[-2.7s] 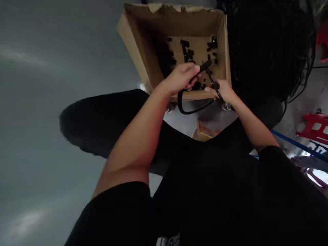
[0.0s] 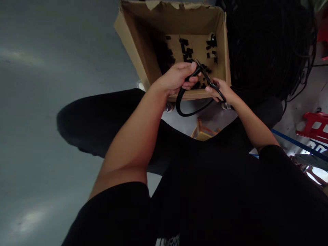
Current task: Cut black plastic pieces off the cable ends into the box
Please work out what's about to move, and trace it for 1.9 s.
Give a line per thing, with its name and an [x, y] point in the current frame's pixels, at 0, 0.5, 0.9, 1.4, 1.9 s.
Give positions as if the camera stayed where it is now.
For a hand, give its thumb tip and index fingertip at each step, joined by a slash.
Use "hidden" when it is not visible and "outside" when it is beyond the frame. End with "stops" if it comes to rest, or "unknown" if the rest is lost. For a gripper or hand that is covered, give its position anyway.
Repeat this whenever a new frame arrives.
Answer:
black scissors: [210, 81] [210, 83] [210, 82] [214, 75] [224, 62]
long black cable: [178, 108] [177, 108] [180, 108] [188, 103] [191, 104]
left hand: [206, 62]/[196, 76] [201, 63]/[198, 78] [201, 54]/[195, 74] [197, 63]/[198, 65] [212, 87]/[203, 83]
right hand: [199, 87]/[210, 86] [198, 90]/[209, 86] [197, 89]/[209, 87] [199, 78]/[208, 81] [209, 65]/[213, 71]

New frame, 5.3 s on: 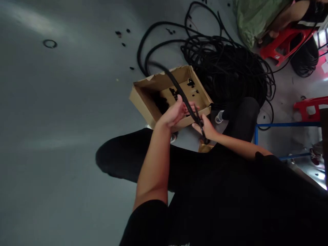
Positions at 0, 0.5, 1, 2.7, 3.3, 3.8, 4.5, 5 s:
black scissors: [200, 124] [184, 136] [207, 75] [190, 96] [191, 97] stops
long black cable: [179, 90] [142, 92] [185, 86] [143, 111] [143, 113] [144, 113] [177, 143] [175, 139]
left hand: [174, 85]/[190, 100] [102, 43]/[130, 56] [175, 94]/[171, 102] [178, 92]/[177, 95] [179, 95]/[178, 96] [180, 93]/[179, 96] [176, 95]/[176, 100] [179, 92]/[179, 103]
right hand: [186, 124]/[198, 122] [174, 141]/[183, 134] [193, 81]/[199, 85] [181, 98]/[189, 101] unknown

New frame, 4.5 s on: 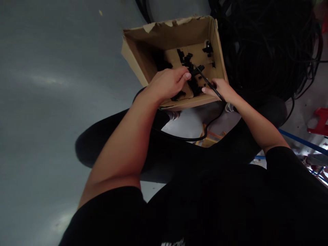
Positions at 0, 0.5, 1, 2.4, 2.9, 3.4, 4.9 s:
left hand: [188, 75]/[187, 81] [193, 74]/[190, 87] [198, 81]/[188, 86] [196, 77]/[194, 82] [196, 74]/[195, 86] [196, 76]/[193, 87] [196, 77]/[193, 76]
right hand: [195, 90]/[210, 89] [195, 93]/[210, 89] [193, 89]/[210, 86] [188, 90]/[203, 88] [189, 92]/[208, 89] [194, 94]/[208, 91] [192, 89]/[202, 85]

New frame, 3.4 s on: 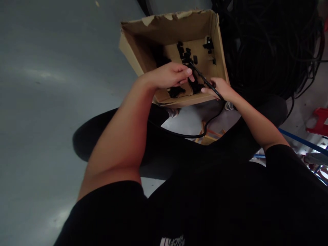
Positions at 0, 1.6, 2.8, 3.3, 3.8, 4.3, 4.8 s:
left hand: [198, 71]/[194, 84] [196, 73]/[194, 72] [200, 74]/[189, 80] [198, 66]/[191, 67] [204, 66]/[189, 65] [202, 70]/[195, 67] [203, 72]/[194, 69]
right hand: [194, 90]/[209, 87] [193, 85]/[202, 82] [193, 89]/[205, 84] [193, 85]/[203, 83] [191, 83]/[204, 80] [192, 83]/[206, 81] [193, 84]/[207, 81]

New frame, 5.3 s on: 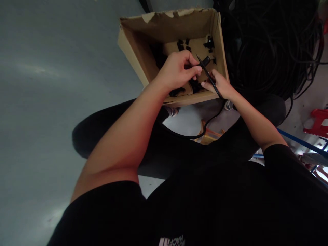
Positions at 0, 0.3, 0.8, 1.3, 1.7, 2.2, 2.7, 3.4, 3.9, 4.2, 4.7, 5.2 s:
long black cable: [177, 134] [177, 134] [177, 135] [177, 134] [177, 134] [177, 134] [176, 133] [174, 132] [172, 131] [156, 103] [173, 130] [172, 129]
left hand: [207, 70]/[194, 68] [201, 68]/[190, 62] [204, 70]/[191, 63] [205, 74]/[190, 62] [204, 74]/[194, 67] [206, 74]/[196, 69] [202, 72]/[192, 67] [209, 70]/[194, 71] [205, 71]/[191, 72] [188, 66]/[185, 60] [209, 68]/[190, 61] [207, 69]/[195, 62]

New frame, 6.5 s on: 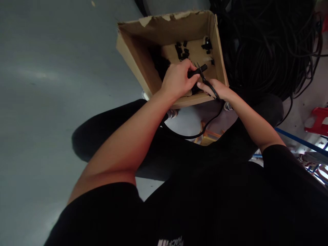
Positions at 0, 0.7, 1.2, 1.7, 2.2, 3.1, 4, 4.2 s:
long black cable: [171, 131] [171, 132] [169, 131] [167, 120] [167, 120] [165, 123] [166, 118] [168, 117]
left hand: [200, 77]/[197, 73] [196, 71]/[193, 72] [201, 79]/[193, 77] [197, 67]/[188, 59] [203, 71]/[189, 64] [205, 67]/[188, 67] [202, 69]/[192, 61] [204, 68]/[186, 60]
right hand: [188, 84]/[203, 88] [190, 82]/[205, 83] [195, 87]/[210, 87] [193, 82]/[202, 83] [186, 83]/[201, 82] [191, 80]/[207, 85] [191, 84]/[202, 83] [191, 87]/[203, 83]

